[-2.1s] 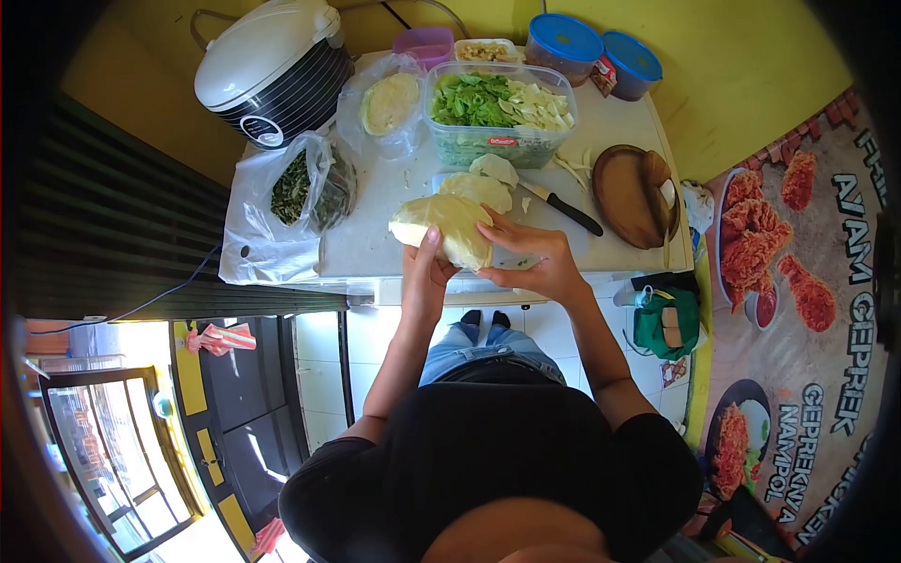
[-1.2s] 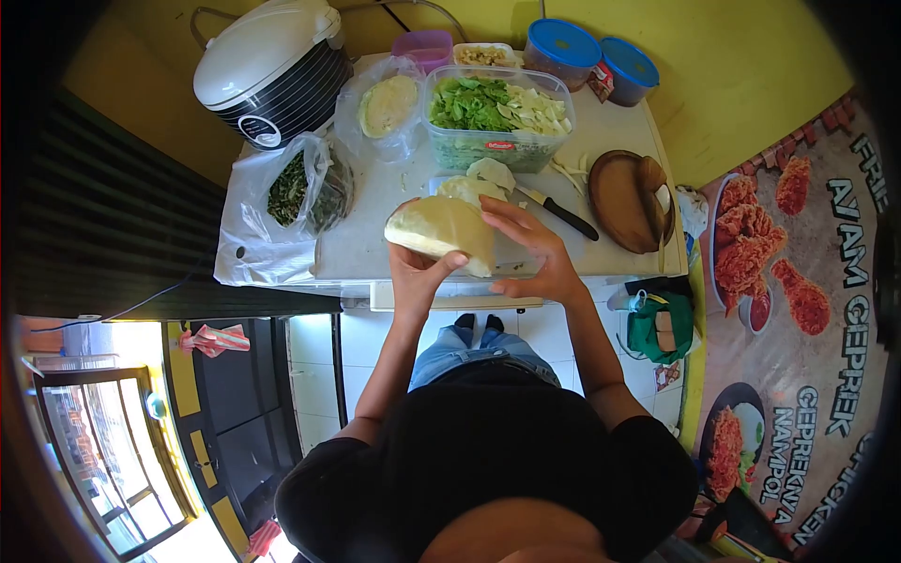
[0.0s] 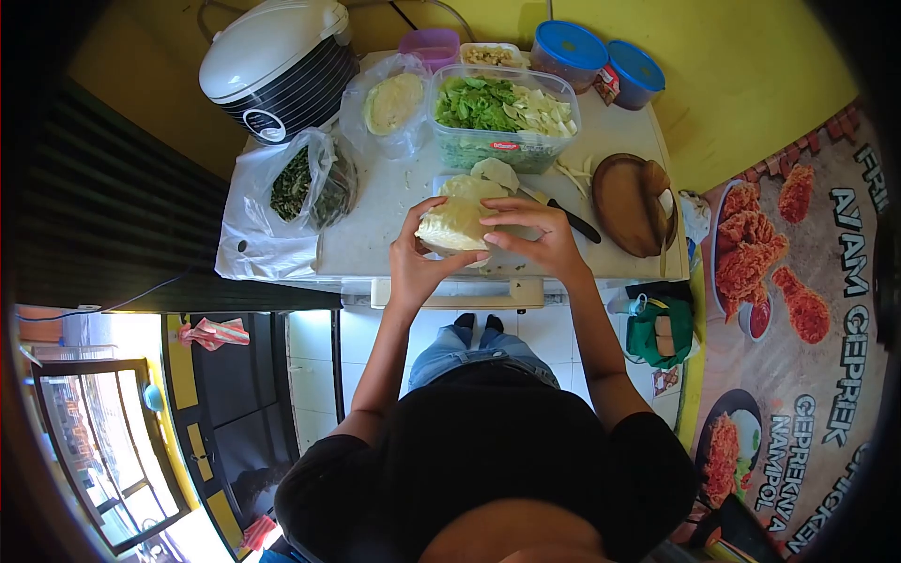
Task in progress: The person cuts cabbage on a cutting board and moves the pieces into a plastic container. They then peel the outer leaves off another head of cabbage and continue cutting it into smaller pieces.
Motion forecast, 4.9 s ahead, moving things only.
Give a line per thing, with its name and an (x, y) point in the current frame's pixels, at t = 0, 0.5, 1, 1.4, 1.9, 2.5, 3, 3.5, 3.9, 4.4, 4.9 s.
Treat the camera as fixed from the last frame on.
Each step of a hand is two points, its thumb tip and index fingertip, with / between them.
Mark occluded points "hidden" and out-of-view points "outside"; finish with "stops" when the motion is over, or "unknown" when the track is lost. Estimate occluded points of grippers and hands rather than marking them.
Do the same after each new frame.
cabbage wedge: (455, 227) (463, 234) (461, 234) (473, 242) (470, 241) (464, 249) (462, 238) (429, 245) (387, 186) (376, 187) (363, 188)
bunch of loose cabbage leaves: (474, 190) (474, 190) (474, 190) (474, 190) (474, 190) (474, 190) (474, 190) (474, 190) (463, 203) (444, 191) (421, 194)
small cabbage piece: hidden hidden hidden hidden hidden (500, 247) (513, 212) (551, 192) (527, 192) (498, 192) (469, 193)
pale green cabbage leaf strip: (496, 172) (496, 172) (496, 172) (496, 172) (496, 172) (496, 172) (496, 172) (496, 172) (483, 168) (446, 162) (432, 160)
left hand: (482, 254)/(447, 201) (482, 256)/(458, 206) (483, 256)/(461, 210) (479, 266)/(465, 225) (478, 264)/(460, 224) (493, 270)/(458, 228) (481, 249)/(454, 215) (435, 252)/(409, 218) (405, 208)/(392, 168) (405, 211)/(388, 161) (386, 221)/(383, 151)
right hand: (492, 248)/(482, 217) (475, 255)/(466, 220) (486, 254)/(474, 232) (483, 265)/(498, 250) (485, 241)/(476, 218) (481, 253)/(465, 222) (499, 211)/(475, 211) (547, 185)/(541, 164) (479, 209)/(478, 170) (452, 211)/(447, 171) (468, 205)/(450, 157)

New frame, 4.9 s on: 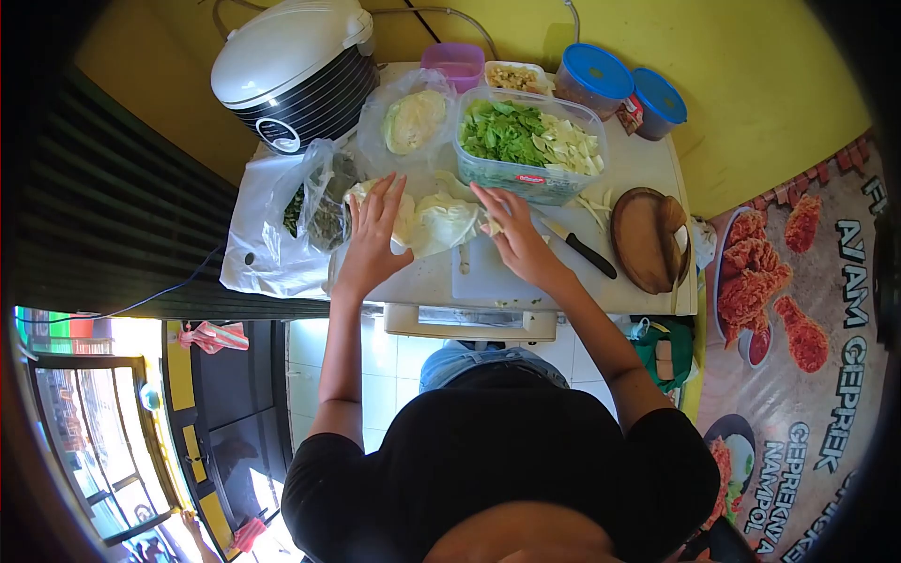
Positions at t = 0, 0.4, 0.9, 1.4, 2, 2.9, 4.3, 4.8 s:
black-handled knife: (574, 242) (574, 242) (574, 242) (595, 260) (538, 273) (532, 280) (572, 300) (534, 317)
small cabbage piece: (491, 225) (547, 277) (551, 257) (535, 255) (529, 250) (529, 251) (555, 244) (555, 244)
left hand: (404, 247)/(405, 176) (452, 255)/(462, 234) (540, 282)/(545, 261) (507, 277)/(515, 263) (509, 272)/(513, 258) (507, 272)/(511, 258) (508, 256)/(510, 239) (536, 232)/(532, 225)
right hand: (489, 236)/(475, 187) (542, 278)/(529, 226) (551, 263)/(555, 223) (581, 259)/(582, 247) (536, 310)/(539, 270) (530, 336)/(537, 288) (563, 319)/(560, 289) (524, 324)/(519, 292)

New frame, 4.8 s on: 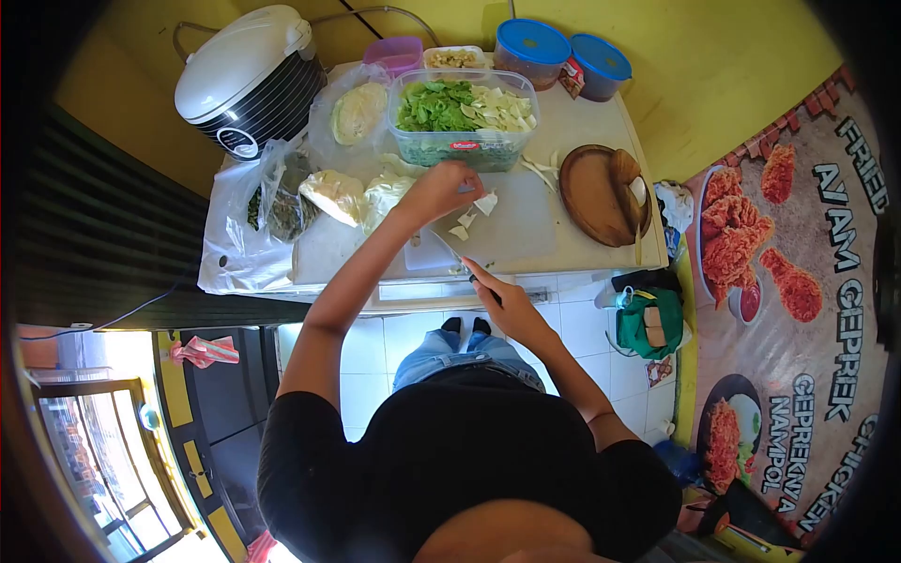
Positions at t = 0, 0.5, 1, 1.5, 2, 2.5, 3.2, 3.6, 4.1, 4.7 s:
black-handled knife: (465, 266) (491, 241) (473, 247) (475, 249) (510, 229) (494, 225) (506, 222) (503, 240) (488, 228) (492, 240)
pale green cabbage leaf strip: (403, 166) (403, 166) (403, 166) (403, 166) (403, 166) (408, 168) (461, 217) (470, 217) (466, 218) (460, 220)
left hand: (480, 198)/(477, 193) (448, 228)/(438, 224) (447, 235)/(435, 221) (445, 236)/(435, 222) (470, 207)/(467, 188) (394, 162)/(391, 153) (446, 233)/(438, 228) (455, 252)/(462, 228) (454, 251)/(461, 227) (450, 249)/(453, 236)
right hand: (478, 288)/(468, 256) (499, 261)/(495, 232) (487, 277)/(478, 242) (492, 285)/(484, 245) (519, 252)/(515, 218) (504, 248)/(493, 215) (511, 241)/(506, 211) (509, 257)/(504, 224) (499, 258)/(490, 222) (501, 263)/(493, 228)

